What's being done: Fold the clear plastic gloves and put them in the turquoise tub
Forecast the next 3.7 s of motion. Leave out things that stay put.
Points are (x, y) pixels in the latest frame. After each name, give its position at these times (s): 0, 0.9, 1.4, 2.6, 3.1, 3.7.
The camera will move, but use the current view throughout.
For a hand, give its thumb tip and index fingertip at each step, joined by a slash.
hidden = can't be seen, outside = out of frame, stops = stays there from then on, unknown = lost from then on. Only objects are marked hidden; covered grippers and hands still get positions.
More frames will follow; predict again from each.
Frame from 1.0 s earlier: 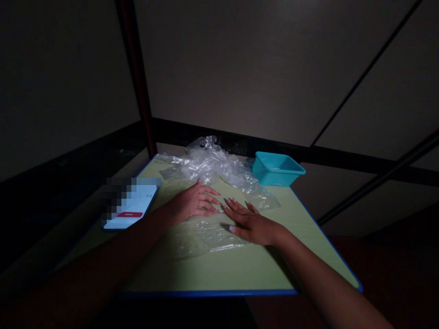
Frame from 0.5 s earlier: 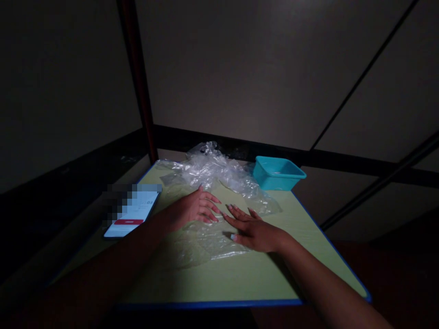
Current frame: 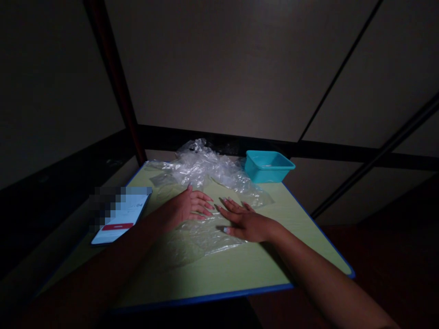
left hand: (197, 182)/(208, 203) (200, 185)/(208, 207) (198, 206)/(181, 225) (200, 227)/(199, 227) (201, 210)/(208, 213) (203, 202)/(195, 213)

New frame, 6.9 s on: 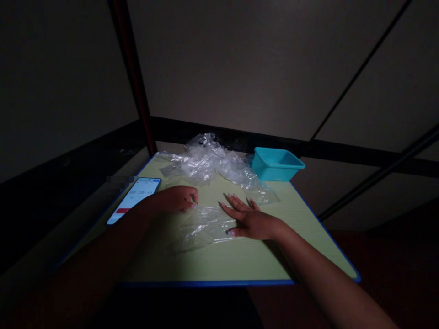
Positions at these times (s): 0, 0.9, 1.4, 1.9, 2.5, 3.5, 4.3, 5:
clear plastic glove: (209, 227) (222, 220) (223, 223) (223, 220) (215, 223) (213, 223) (215, 220) (218, 223)
left hand: (194, 207)/(195, 205) (219, 233)/(224, 206) (220, 235)/(223, 204) (219, 235)/(222, 203) (223, 238)/(224, 201) (223, 242)/(223, 199) (225, 238)/(223, 194) (221, 243)/(219, 198)
right hand: (229, 235)/(221, 204) (232, 229)/(231, 196) (233, 249)/(223, 208) (234, 231)/(231, 204) (226, 230)/(222, 203) (221, 233)/(217, 202) (234, 230)/(228, 195) (237, 234)/(231, 200)

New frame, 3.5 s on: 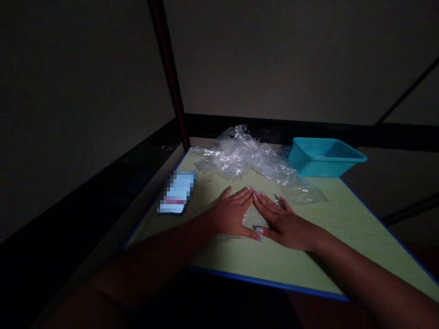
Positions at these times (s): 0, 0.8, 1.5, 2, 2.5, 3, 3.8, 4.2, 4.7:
clear plastic glove: (250, 219) (253, 216) (255, 220) (253, 221) (258, 218) (252, 218) (246, 218) (246, 218) (240, 219)
left hand: (261, 239)/(258, 195) (264, 236)/(258, 190) (258, 240)/(253, 194) (260, 242)/(253, 193) (257, 240)/(252, 192) (257, 238)/(254, 193) (223, 162)/(234, 167) (216, 157)/(230, 171) (212, 156)/(229, 170)
right hand: (258, 230)/(252, 197) (272, 228)/(264, 191) (276, 232)/(266, 196) unknown

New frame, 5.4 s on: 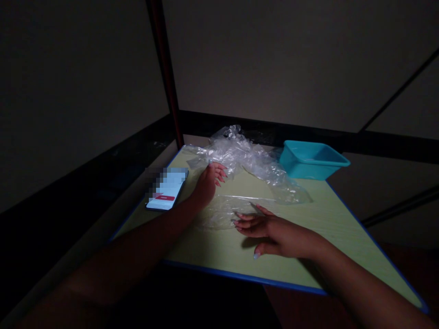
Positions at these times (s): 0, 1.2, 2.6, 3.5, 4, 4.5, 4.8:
clear plastic glove: (229, 214) (236, 212) (236, 208) (238, 209) stops
left hand: (211, 158)/(225, 170) (225, 168)/(233, 184) (240, 223)/(246, 197) stops
right hand: (254, 261)/(234, 234) (275, 261)/(250, 237) (270, 257)/(246, 220) (274, 265)/(247, 230) unknown

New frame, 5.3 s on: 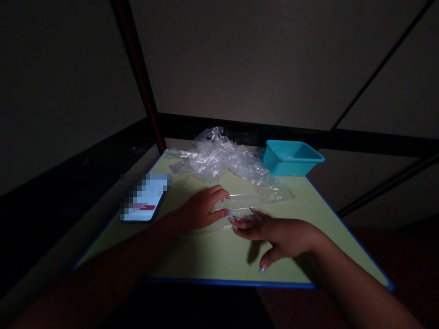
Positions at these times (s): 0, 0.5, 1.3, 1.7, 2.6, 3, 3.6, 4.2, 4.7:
left hand: (228, 211)/(229, 203) (228, 219)/(223, 214) (224, 224)/(226, 222) (219, 221)/(227, 221) (217, 220)/(217, 226) (218, 215)/(215, 218) (224, 205)/(231, 198) (223, 222)/(229, 197) (227, 222)/(227, 213)
right hand: (260, 276)/(230, 232) (259, 277)/(229, 229) (258, 264)/(230, 224) (254, 252)/(230, 220) (244, 234)/(229, 206) (246, 229)/(232, 208) (249, 248)/(237, 243) (251, 254)/(231, 232) (247, 245)/(232, 229)

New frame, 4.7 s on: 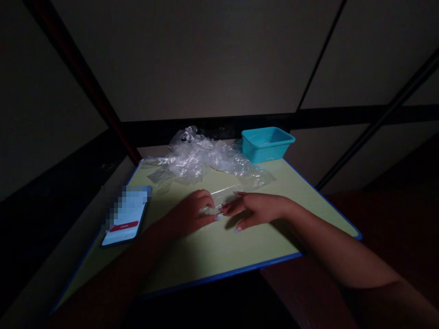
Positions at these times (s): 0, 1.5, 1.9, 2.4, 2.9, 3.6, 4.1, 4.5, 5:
left hand: (216, 217)/(215, 209) (203, 204)/(201, 206) (200, 201)/(198, 205) (203, 197)/(200, 202) (203, 199)/(201, 203) (205, 204)/(202, 208) (203, 201)/(200, 205) (203, 200)/(199, 205) (218, 208)/(220, 189)
right hand: (238, 235)/(221, 224) (239, 197)/(239, 202) (239, 194)/(239, 199) (239, 194)/(240, 195) (239, 193)/(241, 196) (243, 196)/(246, 199) (240, 191)/(243, 193) (241, 191)/(245, 193) (243, 193)/(242, 194)

